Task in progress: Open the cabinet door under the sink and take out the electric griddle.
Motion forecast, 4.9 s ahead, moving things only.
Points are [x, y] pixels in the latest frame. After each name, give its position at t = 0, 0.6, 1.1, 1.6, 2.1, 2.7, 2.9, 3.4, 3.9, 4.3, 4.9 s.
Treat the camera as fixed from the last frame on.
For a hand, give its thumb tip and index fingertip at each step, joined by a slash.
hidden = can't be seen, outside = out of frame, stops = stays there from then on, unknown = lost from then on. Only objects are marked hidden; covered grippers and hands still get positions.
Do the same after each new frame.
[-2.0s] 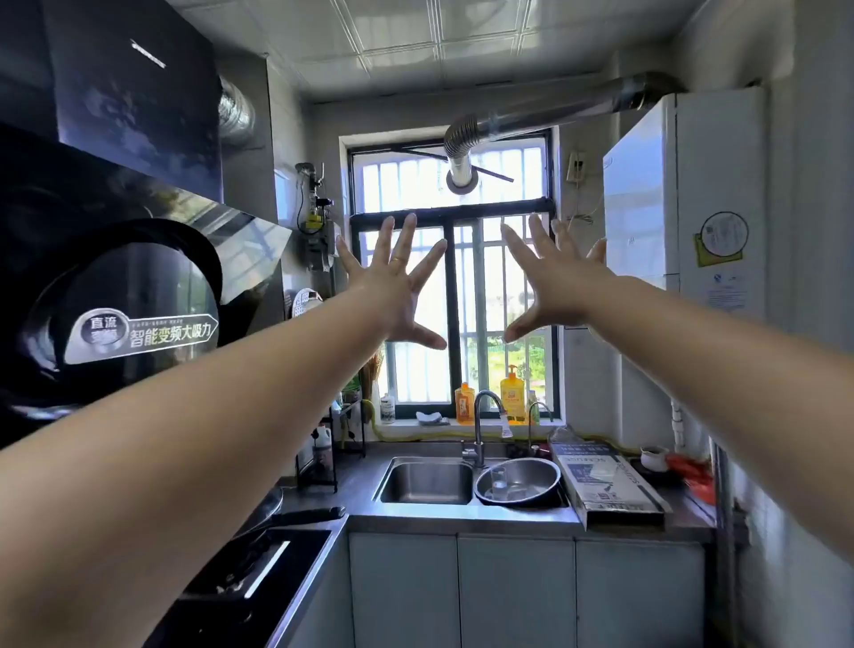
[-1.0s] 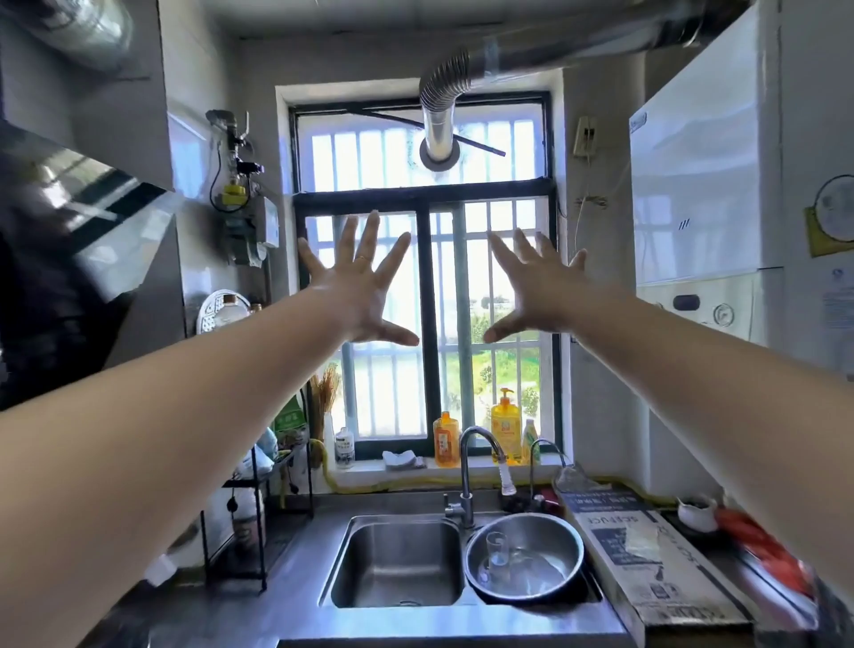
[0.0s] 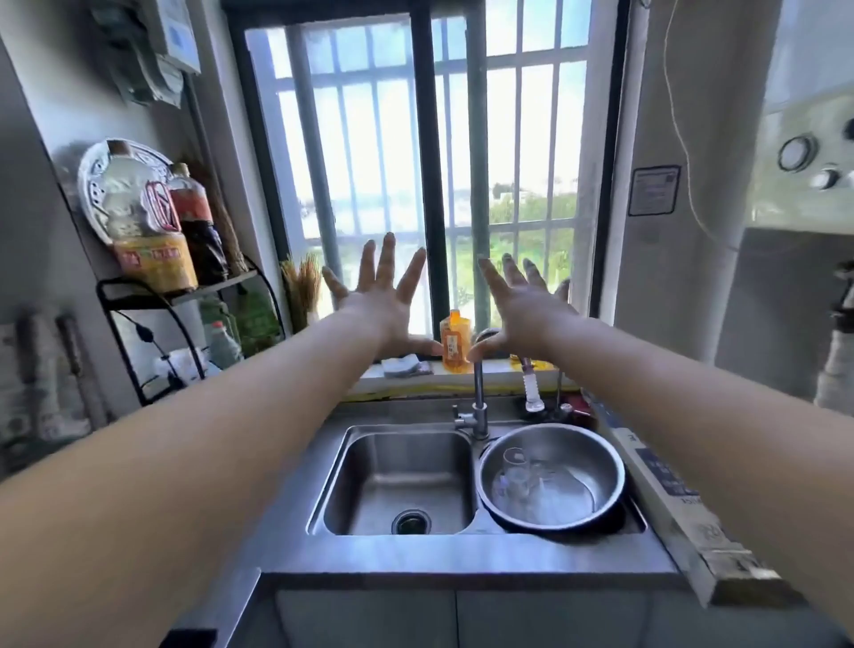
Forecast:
grey-green cabinet door (left-hinged): [368, 620] [368, 620] [368, 620] [363, 631] outside outside outside outside stops
red-handled electric griddle: hidden hidden hidden hidden [407, 602] [407, 602] [407, 602] [407, 602] [407, 602] [407, 615] [398, 636]
left hand: [446, 347]/[419, 247] [436, 544]/[412, 460] [430, 629]/[406, 584] [418, 595]/[419, 579] [404, 643]/outside outside outside outside outside outside outside
right hand: [465, 352]/[484, 249] [444, 545]/[460, 460] outside/[464, 606] outside/[480, 635] outside outside outside outside outside/[441, 647] outside/[439, 646] outside

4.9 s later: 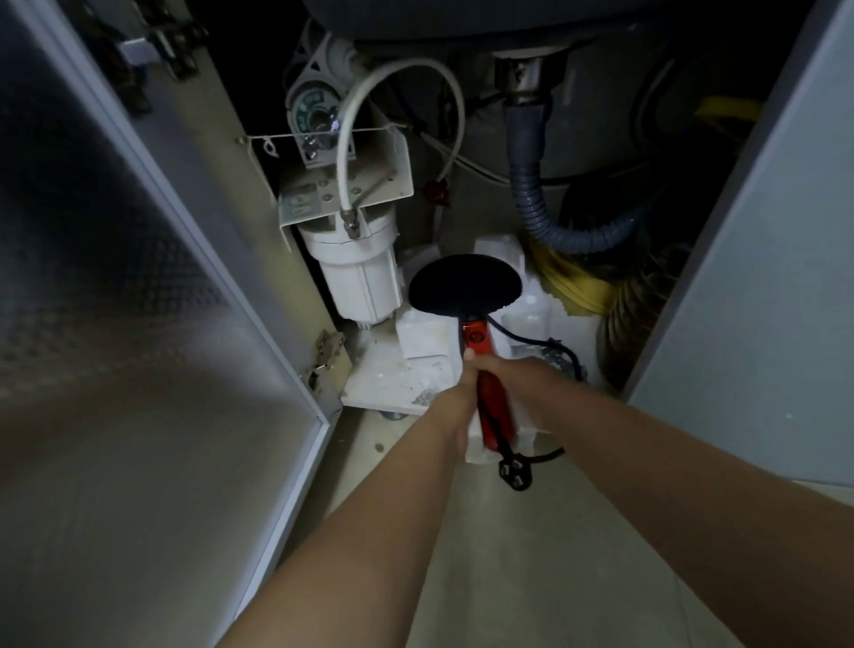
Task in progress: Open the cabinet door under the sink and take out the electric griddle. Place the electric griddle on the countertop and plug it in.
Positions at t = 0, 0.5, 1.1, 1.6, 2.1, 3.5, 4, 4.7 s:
grey-green cabinet door (left-hinged): [133, 387] [133, 387] [133, 387] [133, 387] [213, 365] [379, 240] [389, 179] [197, 62]
red-handled electric griddle: [472, 314] [482, 325] [494, 436] hidden hidden hidden hidden hidden
black power plug with cord: [515, 472] [525, 495] hidden hidden hidden hidden hidden hidden
left hand: [486, 344]/[500, 396] [457, 365]/[488, 407] [345, 582]/outside unknown
right hand: [460, 353]/[481, 381] [467, 368]/[491, 381] outside unknown

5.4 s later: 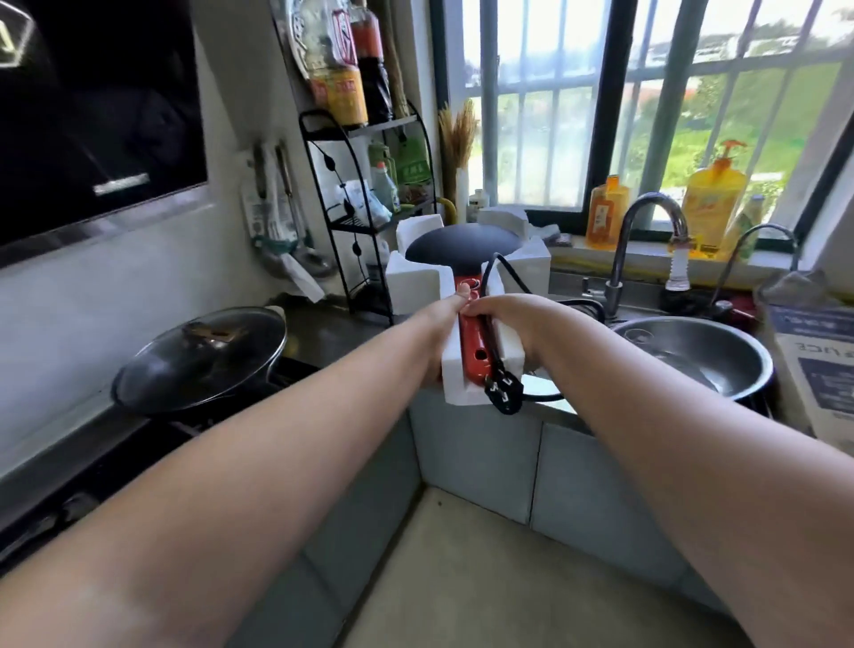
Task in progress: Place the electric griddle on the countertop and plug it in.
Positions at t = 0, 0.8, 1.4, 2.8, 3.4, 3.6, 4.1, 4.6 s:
red-handled electric griddle: [467, 271] outside hidden hidden hidden hidden hidden hidden
white foam packaging: [434, 286] outside hidden hidden hidden hidden hidden hidden
black power plug with cord: [503, 391] outside hidden hidden hidden hidden hidden hidden
left hand: [473, 282]/[484, 327] outside unknown
right hand: [461, 310]/[471, 331] outside unknown

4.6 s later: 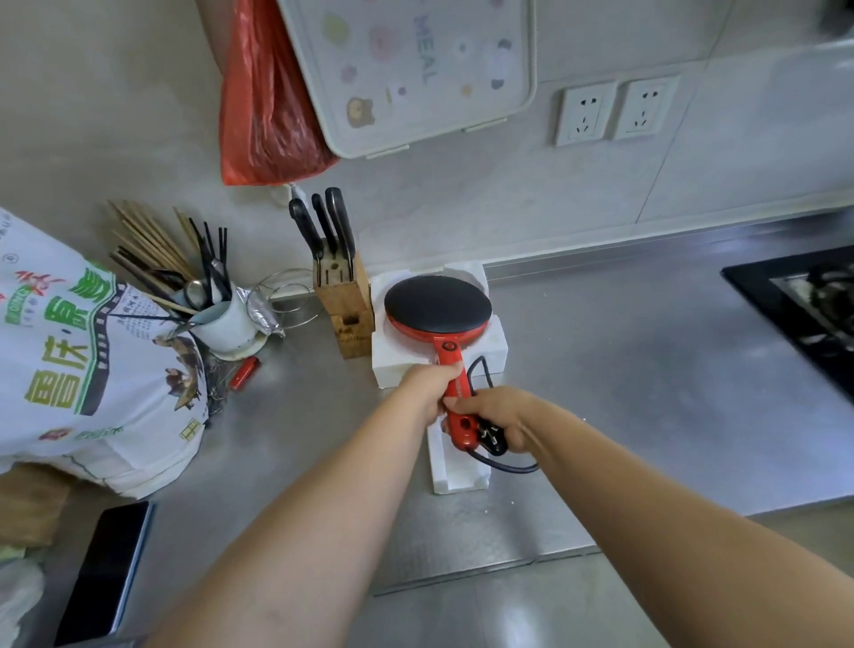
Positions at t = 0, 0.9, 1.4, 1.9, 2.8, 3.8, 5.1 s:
red-handled electric griddle: [444, 330] [544, 294] [569, 323] stops
black power plug with cord: [491, 437] [713, 365] [743, 362] [728, 327] [660, 143] [642, 130] [644, 123]
left hand: [462, 364]/[460, 378] [628, 325]/[612, 325] [661, 338]/[647, 340] [672, 346]/[661, 359] [660, 143]/[661, 142] [643, 126]/[630, 128] [655, 114]/[641, 127]
right hand: [442, 405]/[443, 413] [650, 352]/[642, 354] [692, 352]/[684, 355] [709, 302]/[689, 300] [667, 159]/[653, 162] [653, 127]/[657, 131] [649, 132]/[661, 133]

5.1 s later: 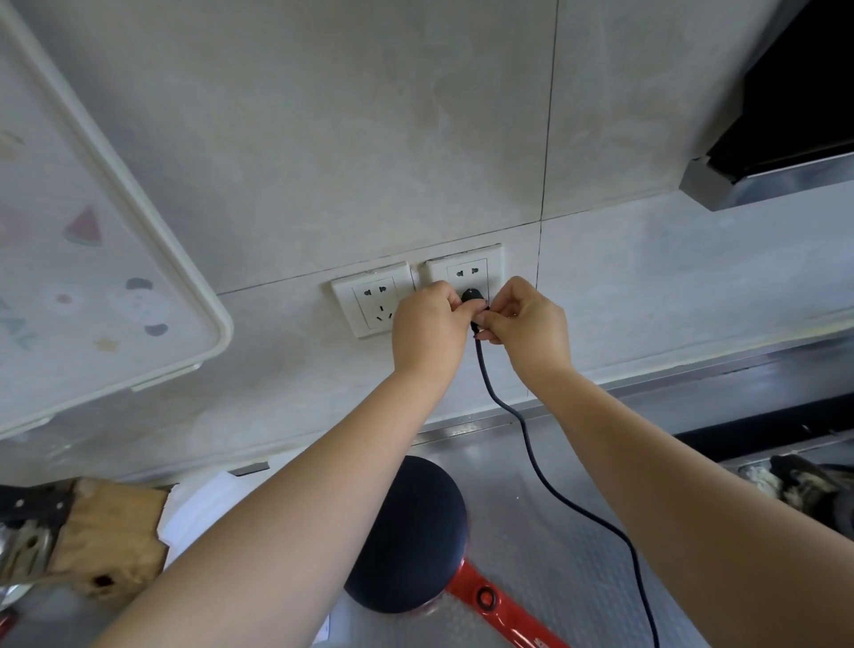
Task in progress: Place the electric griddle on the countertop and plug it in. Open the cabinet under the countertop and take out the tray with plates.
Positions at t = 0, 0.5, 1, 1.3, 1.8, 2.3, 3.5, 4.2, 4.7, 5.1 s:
red-handled electric griddle: [430, 550] [430, 550] [430, 550] [430, 552] [421, 511] [415, 504] [423, 512] stops
left hand: [481, 294]/[460, 316] [470, 293]/[450, 314] [523, 558]/[509, 509] [517, 631]/[530, 610] [525, 503]/[528, 481] [520, 484]/[520, 453] outside outside outside outside
right hand: [481, 315]/[498, 317] [487, 310]/[496, 311] [554, 494]/[573, 479] [609, 522]/[599, 512] [562, 414]/[544, 407] [534, 439]/[512, 401] outside outside outside outside

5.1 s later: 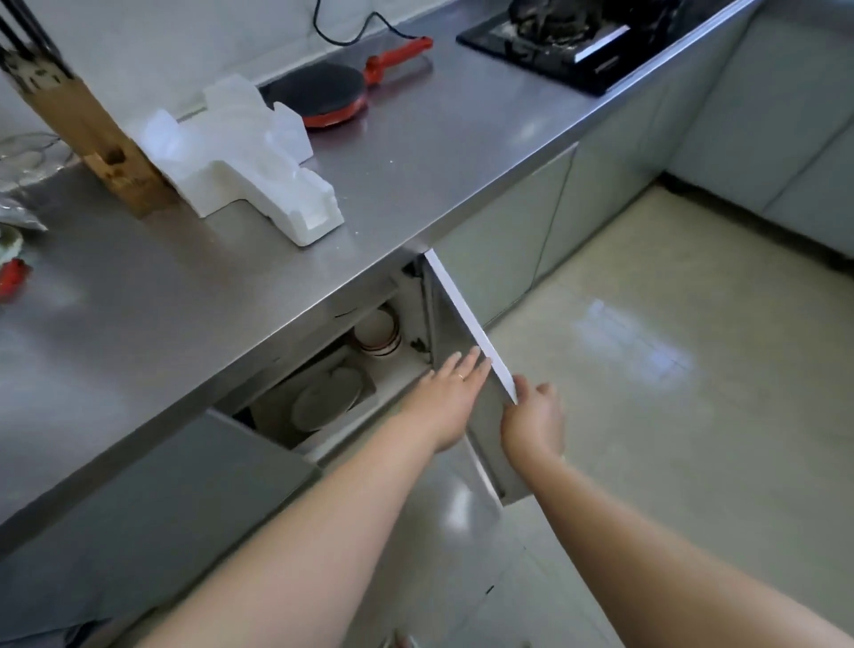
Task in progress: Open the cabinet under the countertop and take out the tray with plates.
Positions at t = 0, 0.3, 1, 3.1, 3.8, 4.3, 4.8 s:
grey-green cabinet door (right-hinged): [467, 367] [514, 355] [512, 355] [491, 376] stops
cream tray with oval plate: [318, 398] [318, 398] [318, 398] [368, 412] [357, 441] [307, 407] [168, 330]
left hand: [455, 398]/[485, 350] [511, 374]/[562, 330] [520, 377]/[557, 329] [332, 445]/[336, 429] [302, 523]/[318, 506] unknown
right hand: [522, 407]/[514, 382] [593, 368]/[570, 340] [582, 379]/[570, 323] [426, 424]/[428, 422] [467, 434]/[461, 428] [459, 386]/[448, 385] [302, 272]/[303, 287]

